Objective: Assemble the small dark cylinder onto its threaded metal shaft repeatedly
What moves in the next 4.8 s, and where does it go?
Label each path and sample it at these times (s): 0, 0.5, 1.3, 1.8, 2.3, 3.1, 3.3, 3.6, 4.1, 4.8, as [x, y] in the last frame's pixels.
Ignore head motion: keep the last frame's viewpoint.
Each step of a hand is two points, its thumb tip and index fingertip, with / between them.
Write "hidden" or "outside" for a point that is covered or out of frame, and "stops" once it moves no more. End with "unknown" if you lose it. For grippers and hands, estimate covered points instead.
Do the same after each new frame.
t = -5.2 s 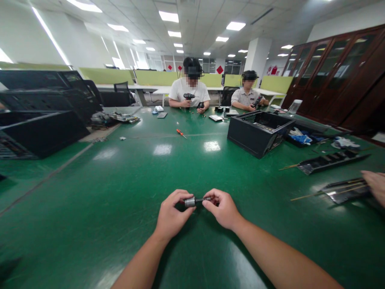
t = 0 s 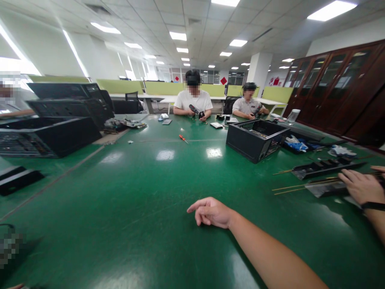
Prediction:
right hand: [196, 211]/[187, 213] [195, 212]/[187, 213] [204, 202]/[200, 186] [195, 216]/[193, 203] [193, 213]/[192, 207] [194, 212]/[193, 208] stops

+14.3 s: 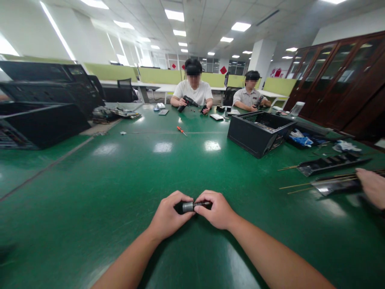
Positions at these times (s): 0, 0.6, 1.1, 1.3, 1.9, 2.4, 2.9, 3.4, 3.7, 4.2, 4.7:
right hand: [196, 209]/[195, 207] [196, 208]/[195, 207] [196, 207]/[195, 206] [197, 207]/[195, 206] [196, 207]/[196, 207] [197, 206]/[196, 206] [198, 205]/[197, 205] [199, 205]/[198, 205] [201, 204]/[199, 204] [202, 203]/[200, 203] [202, 202]/[202, 202]

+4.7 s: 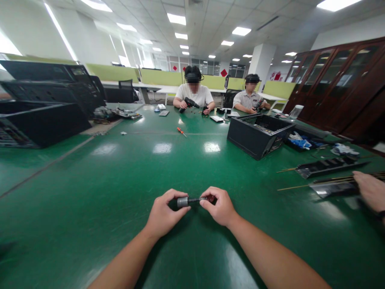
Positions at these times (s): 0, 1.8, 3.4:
dark and silver cylinder with metal shaft: [182, 202] [177, 196] outside
small dark coil spring: [203, 198] [209, 194] [195, 212]
left hand: [188, 206]/[187, 198] [186, 199]/[182, 192] [168, 243]/[173, 221]
right hand: [201, 202]/[201, 202] [204, 197]/[203, 197] [188, 219]/[188, 218]

